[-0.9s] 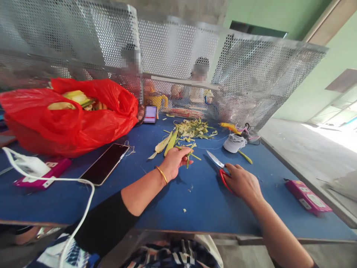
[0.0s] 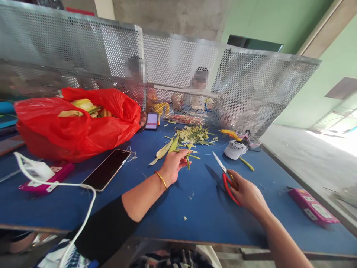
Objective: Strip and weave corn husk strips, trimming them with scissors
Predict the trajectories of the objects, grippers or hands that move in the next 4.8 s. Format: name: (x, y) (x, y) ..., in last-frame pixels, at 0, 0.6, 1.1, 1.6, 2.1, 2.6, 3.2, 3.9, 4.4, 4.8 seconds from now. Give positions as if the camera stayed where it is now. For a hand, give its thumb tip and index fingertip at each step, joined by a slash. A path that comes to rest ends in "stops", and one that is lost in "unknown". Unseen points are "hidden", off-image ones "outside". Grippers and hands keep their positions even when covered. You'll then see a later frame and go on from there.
scissors with red and yellow handles: (226, 173) (211, 177) (213, 176) (214, 178) (219, 175) (229, 176) stops
small woven green corn husk piece: (188, 155) (188, 158) (190, 158) (189, 158) (190, 158) (191, 160) (190, 162) (198, 170) (195, 180) (190, 180)
left hand: (191, 149)/(189, 152) (193, 151)/(191, 153) (195, 152)/(191, 154) (192, 153)/(191, 155) (193, 153)/(192, 155) (196, 156)/(195, 159) (194, 157)/(194, 160) (195, 171)/(193, 175) (195, 183)/(191, 182) (185, 175)/(186, 179)
right hand: (229, 184)/(225, 172) (210, 186)/(210, 173) (213, 184)/(211, 172) (211, 185)/(210, 173) (216, 181)/(215, 172) (208, 168)/(205, 166) (196, 160)/(199, 165) (200, 164)/(203, 168) (196, 172)/(197, 175) (196, 173)/(195, 177)

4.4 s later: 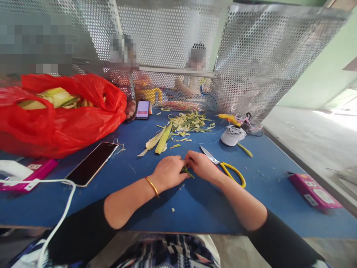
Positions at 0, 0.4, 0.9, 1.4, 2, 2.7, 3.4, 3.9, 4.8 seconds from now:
small woven green corn husk piece: (186, 170) (181, 171) (181, 172) (184, 174) (185, 177) (185, 175) (185, 173) (184, 170) (183, 165)
left hand: (186, 173)/(182, 172) (176, 165)/(177, 169) (179, 164)/(177, 167) (186, 165)/(181, 167) (184, 171)/(186, 171) (188, 167)/(186, 168) (189, 164)/(185, 164) (187, 164)/(183, 161) (181, 160)/(186, 161)
right hand: (189, 161)/(188, 165) (188, 163)/(186, 167) (185, 165)/(186, 170) (185, 167)/(186, 173) (185, 165)/(187, 165) (188, 166)/(184, 164) (188, 160)/(188, 163) (188, 167)/(189, 169) (188, 163)/(187, 159)

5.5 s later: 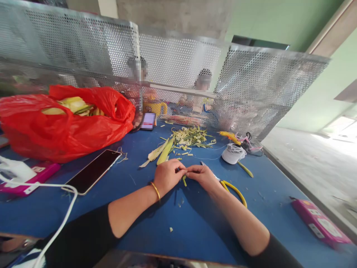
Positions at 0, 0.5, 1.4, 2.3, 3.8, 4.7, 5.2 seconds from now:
small woven green corn husk piece: (184, 176) (184, 176) (182, 168) (184, 169) (185, 173) (184, 170) (181, 169)
left hand: (184, 170)/(186, 174) (183, 169)/(185, 172) (177, 164)/(177, 168) (184, 161)/(180, 166) (182, 157)/(180, 163) (186, 169)/(186, 168) (185, 168)/(183, 171)
right hand: (185, 174)/(184, 175) (185, 170)/(188, 173) (188, 166)/(191, 171) (187, 166)/(191, 171) (188, 167)/(190, 171) (192, 162)/(195, 166) (189, 164)/(190, 160)

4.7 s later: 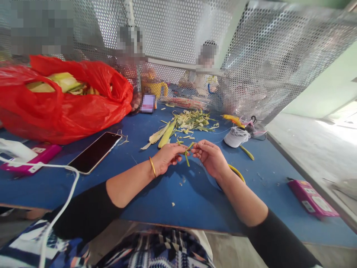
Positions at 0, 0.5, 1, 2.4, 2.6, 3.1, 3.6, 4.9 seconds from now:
scissors with red and yellow handles: (228, 167) (228, 167) (228, 167) (228, 167) (219, 163) (216, 160) (206, 151) (197, 161)
small woven green corn husk piece: (186, 152) (183, 151) (183, 153) (178, 148) (176, 143) (175, 143) (176, 142) (182, 145)
left hand: (188, 151)/(189, 151) (187, 150)/(185, 153) (186, 152)/(185, 155) (181, 147)/(178, 149) (177, 142)/(174, 144) (176, 140)/(173, 142) (176, 140)/(174, 142) (183, 144)/(182, 147)
right hand: (195, 144)/(197, 148) (191, 146)/(192, 143) (192, 146)/(195, 153) (216, 155)/(215, 153) (222, 170)/(221, 165) (227, 171)/(220, 160) (207, 160)/(204, 154) (195, 171)/(191, 166)

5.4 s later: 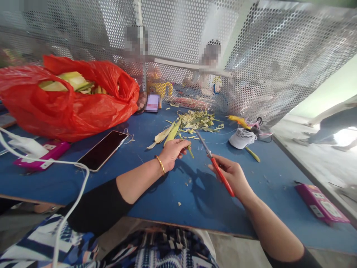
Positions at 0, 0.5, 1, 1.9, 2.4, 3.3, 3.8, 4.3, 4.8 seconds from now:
scissors with red and yellow handles: (213, 159) (224, 146) (207, 153) (207, 155) (212, 147) (208, 153) (208, 153) (208, 154) (210, 151)
small woven green corn husk piece: (188, 146) (192, 143) (189, 142) (187, 146) (188, 141) (179, 136) (180, 137) (181, 137) (182, 132)
left hand: (192, 142)/(189, 146) (192, 141)/(191, 141) (189, 139)/(190, 141) (187, 142)/(190, 145) (190, 138)/(189, 137) (182, 131)/(179, 128) (184, 132)/(181, 131) (185, 132)/(183, 131) (181, 129)/(182, 128)
right hand: (207, 163)/(205, 161) (214, 156)/(217, 138) (202, 164)/(198, 154) (202, 164)/(196, 158) (205, 154)/(202, 148) (199, 161)/(201, 153) (200, 161)/(201, 152) (200, 160)/(200, 154) (203, 156)/(206, 155)

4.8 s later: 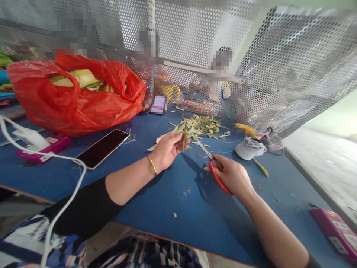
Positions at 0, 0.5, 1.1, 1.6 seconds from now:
scissors with red and yellow handles: (213, 159) (204, 167) stops
small woven green corn husk piece: (185, 137) (190, 141) (194, 151) (198, 152)
left hand: (184, 133)/(185, 133) (191, 143)/(190, 138) (202, 149)/(199, 150) (209, 156)/(199, 161)
right hand: (205, 164)/(208, 163) (206, 171)/(204, 167) (196, 146)/(196, 148) (200, 148)/(200, 154)

